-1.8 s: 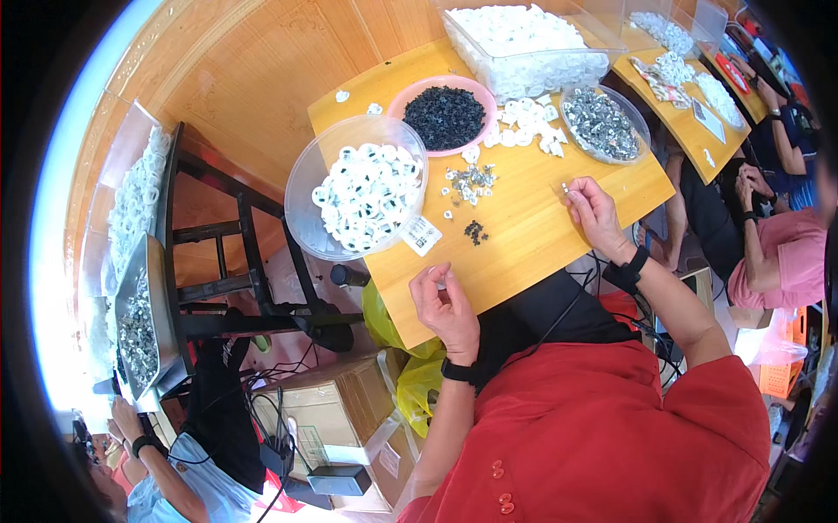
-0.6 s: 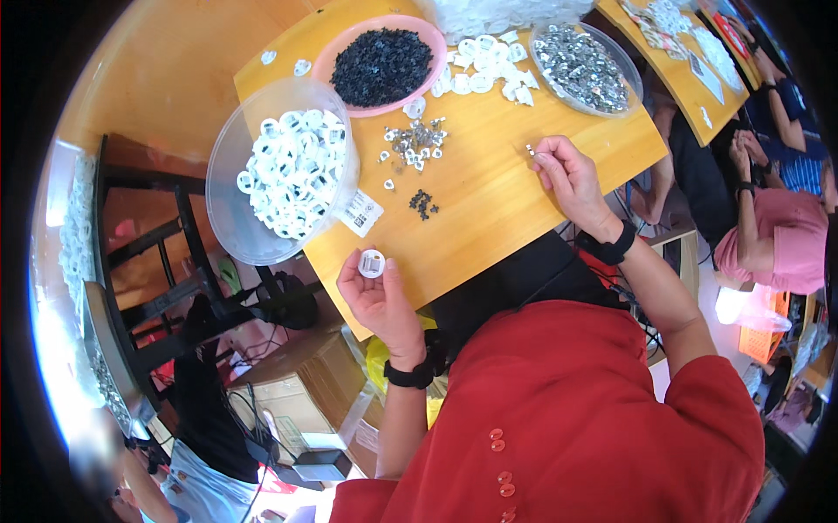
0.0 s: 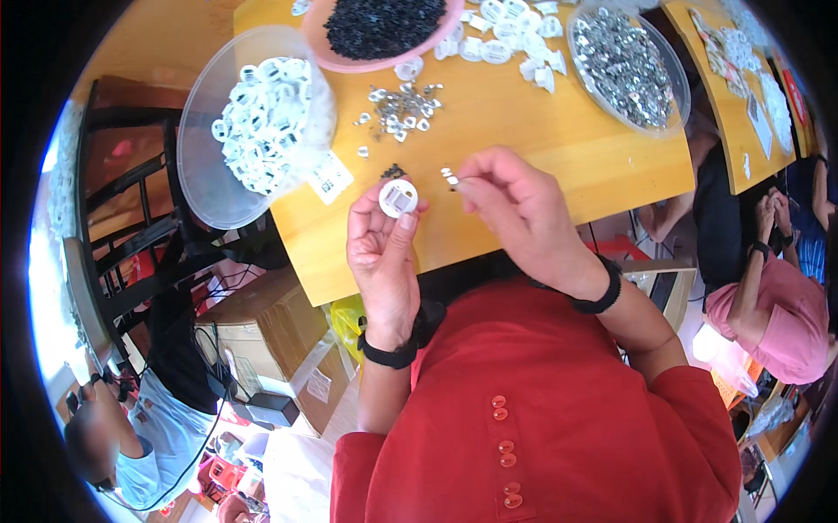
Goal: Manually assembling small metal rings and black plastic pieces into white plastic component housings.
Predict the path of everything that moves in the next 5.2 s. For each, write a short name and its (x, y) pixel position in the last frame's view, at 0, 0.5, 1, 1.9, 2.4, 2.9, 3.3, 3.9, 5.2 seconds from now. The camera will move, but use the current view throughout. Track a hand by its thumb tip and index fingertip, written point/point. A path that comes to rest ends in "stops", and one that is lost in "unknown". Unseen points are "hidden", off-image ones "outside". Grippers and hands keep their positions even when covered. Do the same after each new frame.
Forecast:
white round plastic housing: (398, 199) (425, 203) (423, 205) (412, 204) (414, 213) (412, 214) (415, 213) (416, 220) (383, 239)
small silver metal ring clip: (449, 178) (432, 209) (428, 207) (420, 205) (419, 209) (418, 212) (417, 215) hidden (386, 239)
left hand: (406, 213)/(386, 182) (434, 223)/(408, 194) (436, 225)/(408, 199) (402, 215)/(396, 191) (400, 213)/(402, 197) (399, 211)/(403, 196) (411, 221)/(409, 198) (413, 225)/(414, 206) (368, 248)/(366, 216)
right hand: (469, 185)/(471, 183) (445, 211)/(457, 204) (444, 208)/(452, 207) (429, 215)/(427, 201) (430, 205)/(427, 205) (434, 207)/(427, 200) (435, 208)/(437, 194) (442, 222)/(444, 215) (425, 192)/(424, 184)

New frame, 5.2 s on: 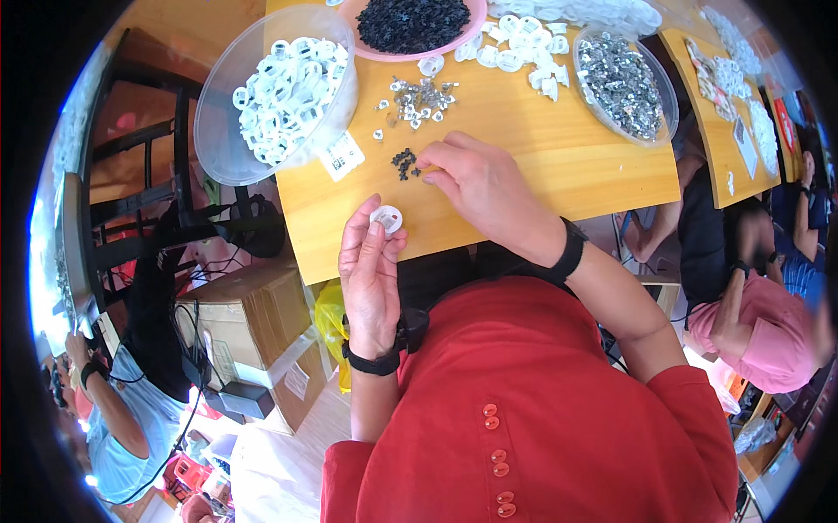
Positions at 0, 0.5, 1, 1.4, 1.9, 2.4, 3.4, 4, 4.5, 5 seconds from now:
white round plastic housing: (386, 220) (407, 226) (427, 221) (427, 224) (424, 221) (425, 220) (430, 198) (431, 196) (424, 204) (427, 211)
small black plastic piece: (416, 171) (413, 182) (416, 188) (419, 193) (423, 199) (422, 195) (439, 197) (438, 196) (432, 203) hidden
left hand: (371, 225)/(372, 197) (391, 215)/(403, 205) (407, 203)/(420, 196) (412, 204)/(421, 194) (411, 201)/(417, 197) (410, 200)/(417, 197) (421, 212)/(418, 175) (424, 215)/(414, 178) (412, 220)/(405, 187) (421, 231)/(411, 201)
right hand: (433, 176)/(433, 169) (424, 186)/(424, 182) (443, 214)/(433, 200) (443, 212)/(434, 204) (445, 202)/(445, 196) (445, 214)/(443, 204) (452, 200)/(460, 194) (449, 200)/(461, 191) (443, 208)/(452, 201) (446, 216)/(458, 214)

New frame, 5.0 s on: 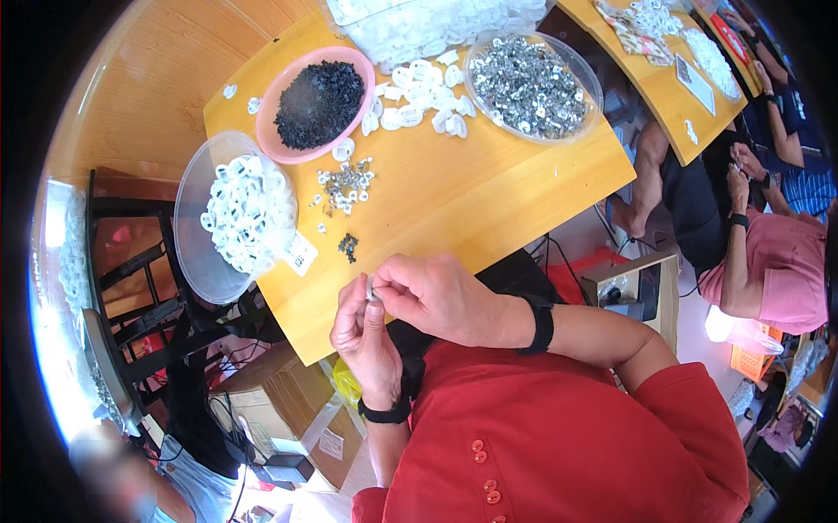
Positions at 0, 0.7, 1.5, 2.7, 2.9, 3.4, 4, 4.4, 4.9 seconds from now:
white round plastic housing: (371, 289) (337, 256) hidden hidden hidden hidden hidden hidden hidden
white round plastic housing: hidden (452, 129) (431, 167) (345, 291) (345, 289) (364, 292) (379, 290) stops
small silver metal ring clip: hidden hidden hidden (362, 195) (352, 196) (357, 258) (369, 274) stops
left hand: (377, 303)/(360, 281) (319, 269)/(314, 243) (385, 271)/(391, 254) (327, 298)/(331, 271) (327, 297)/(332, 269) (345, 284)/(356, 265) (354, 279)/(366, 260) (351, 277)/(361, 266) (355, 273)/(365, 266)
right hand: (382, 292)/(391, 287) (417, 263)/(414, 257) (439, 166)/(432, 152) (382, 198)/(379, 194) (371, 190)/(370, 189) (365, 258)/(362, 254) (375, 269)/(369, 270) (379, 267)/(378, 264) (380, 264)/(380, 259)

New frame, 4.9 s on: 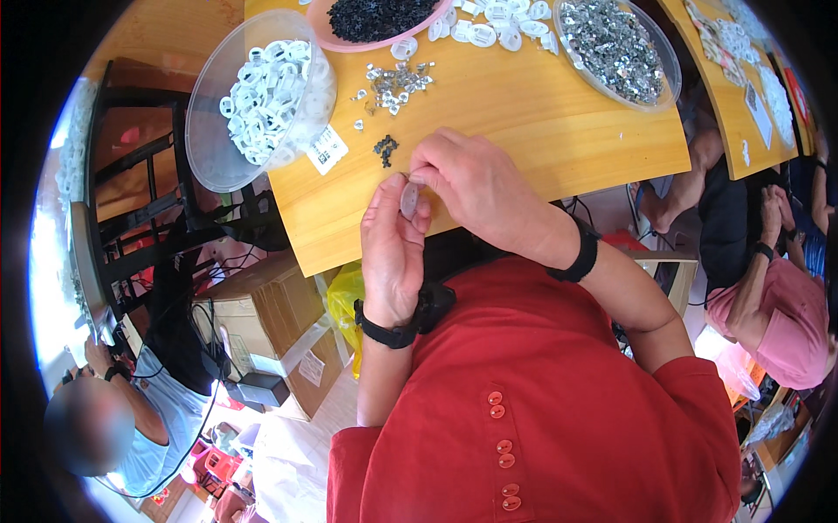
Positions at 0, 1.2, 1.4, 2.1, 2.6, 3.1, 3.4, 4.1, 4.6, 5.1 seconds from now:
white round plastic housing: (410, 200) (407, 181) (406, 183) (409, 189) (415, 179) (413, 164) (405, 167) (396, 173) (395, 178) (395, 179)
small silver metal ring clip: (406, 177) (411, 179) (411, 183) (413, 188) (421, 177) (419, 164) (412, 167) hidden hidden (401, 182)
left hand: (389, 178)/(401, 174) (370, 172)/(411, 170) (372, 175)/(412, 177) (379, 177)/(418, 188) (385, 175)/(421, 172) (393, 176)/(416, 155) (387, 177)/(410, 155) (383, 175)/(402, 156) (384, 183)/(386, 163) (388, 186)/(389, 161)
right hand: (423, 172)/(425, 167) (429, 187)/(433, 178) (429, 191)/(430, 183) (443, 193)/(424, 187) (426, 174)/(429, 171) (428, 160)/(426, 157) (421, 163)/(423, 161) (414, 172)/(419, 166) (414, 178)/(421, 174) (417, 181)/(423, 176)

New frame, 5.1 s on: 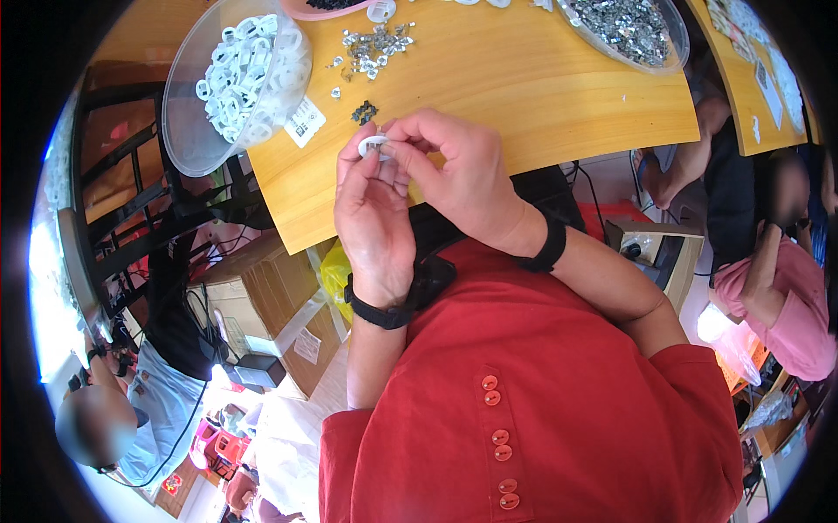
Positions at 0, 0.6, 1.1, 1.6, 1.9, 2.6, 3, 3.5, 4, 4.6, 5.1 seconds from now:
white round plastic housing: (373, 146) (373, 152) (369, 163) (367, 158) (361, 156) (370, 161) (382, 175) (393, 171) (405, 168) stops
small silver metal ring clip: (378, 149) hidden hidden (369, 157) (363, 158) (371, 162) (384, 175) hidden hidden hidden hidden
small black plastic piece: hidden hidden hidden hidden hidden (395, 87) (398, 97) (402, 111) (399, 120) (395, 132) (402, 132)
left hand: (366, 154)/(368, 128) (366, 163)/(367, 138) (358, 171)/(363, 148) (342, 175)/(359, 146) (338, 173)/(354, 142) (341, 171)/(362, 142) (361, 169)/(376, 156) (402, 134)/(404, 141) (396, 137)/(404, 139) (386, 141)/(396, 139) (397, 139)/(400, 133)
right hand: (396, 146)/(403, 141) (394, 154)/(401, 149) (387, 165)/(391, 160) (401, 122)/(396, 115) (391, 89)/(373, 85) (406, 85)/(399, 79) (409, 86)/(410, 79) (412, 99)/(416, 94) (415, 127)/(411, 126) (412, 126)/(411, 124) (414, 131)/(418, 125)

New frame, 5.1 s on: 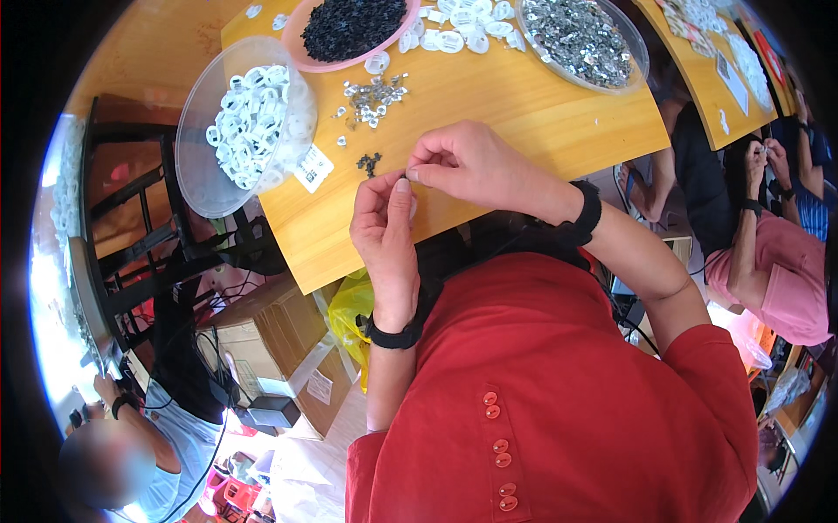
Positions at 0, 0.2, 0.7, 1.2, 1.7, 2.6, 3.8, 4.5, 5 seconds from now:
white round plastic housing: (412, 207) (406, 209) (402, 212) (403, 212) (405, 213) (402, 193) (393, 185) (404, 198) (418, 191)
small black plastic piece: (405, 175) (401, 177) (397, 180) (398, 179) (403, 180) (404, 189) (397, 191) (406, 191) (412, 190)
left hand: (401, 181)/(403, 176) (388, 182)/(394, 181) (382, 186)/(393, 184) (384, 187)/(394, 188) (390, 188)/(398, 189) (380, 192)/(398, 163) (385, 194)/(386, 172) (398, 208)/(401, 186) (392, 195)/(408, 170)
right hand: (416, 173)/(418, 168) (414, 170)/(418, 167) (416, 186)/(415, 177) (417, 190)/(414, 178) (421, 189)/(416, 179) (415, 190)/(418, 182) (407, 190)/(420, 189) (417, 204)/(430, 204) (433, 171)/(429, 164)

